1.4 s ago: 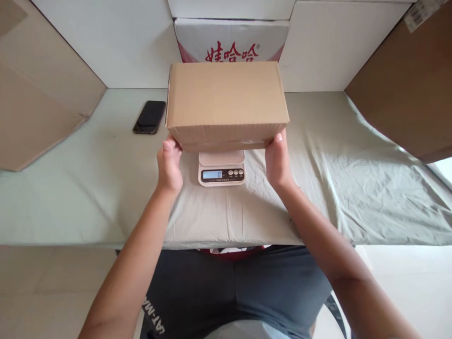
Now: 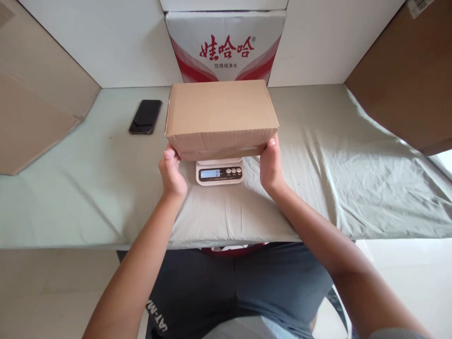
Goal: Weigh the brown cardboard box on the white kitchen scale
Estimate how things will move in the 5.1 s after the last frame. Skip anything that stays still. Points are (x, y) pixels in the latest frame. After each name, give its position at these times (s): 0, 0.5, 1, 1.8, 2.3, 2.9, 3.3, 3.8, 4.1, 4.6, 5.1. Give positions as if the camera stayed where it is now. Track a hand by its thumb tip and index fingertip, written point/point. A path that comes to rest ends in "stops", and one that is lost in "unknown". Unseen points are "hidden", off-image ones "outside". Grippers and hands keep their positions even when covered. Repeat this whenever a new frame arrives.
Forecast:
left hand: (162, 152)/(183, 136) (162, 149)/(183, 138) (152, 150)/(174, 132) (145, 140)/(166, 127) (143, 139)/(166, 126) (142, 140)/(165, 125) (139, 139)/(164, 123) (140, 136)/(167, 124) (138, 138)/(166, 125) (140, 138)/(168, 125) (138, 137)/(171, 126)
right hand: (269, 137)/(257, 117) (267, 138)/(257, 118) (277, 136)/(268, 112) (278, 131)/(268, 120) (280, 130)/(267, 121) stops

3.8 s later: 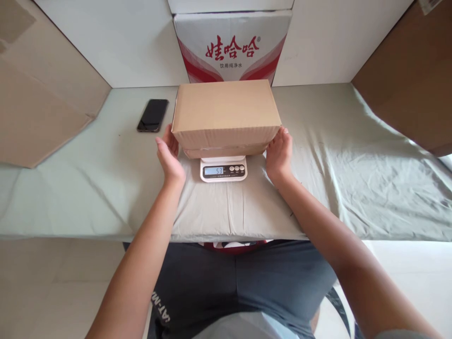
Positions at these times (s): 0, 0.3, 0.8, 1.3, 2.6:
left hand: (148, 133)/(173, 122) (146, 135)/(173, 123) (148, 135)/(174, 123) (146, 134)/(177, 124) (164, 136)/(187, 132)
right hand: (283, 127)/(269, 121) (282, 127)/(268, 119) (283, 127)/(269, 119) (282, 127)/(268, 120) (275, 134)/(262, 112)

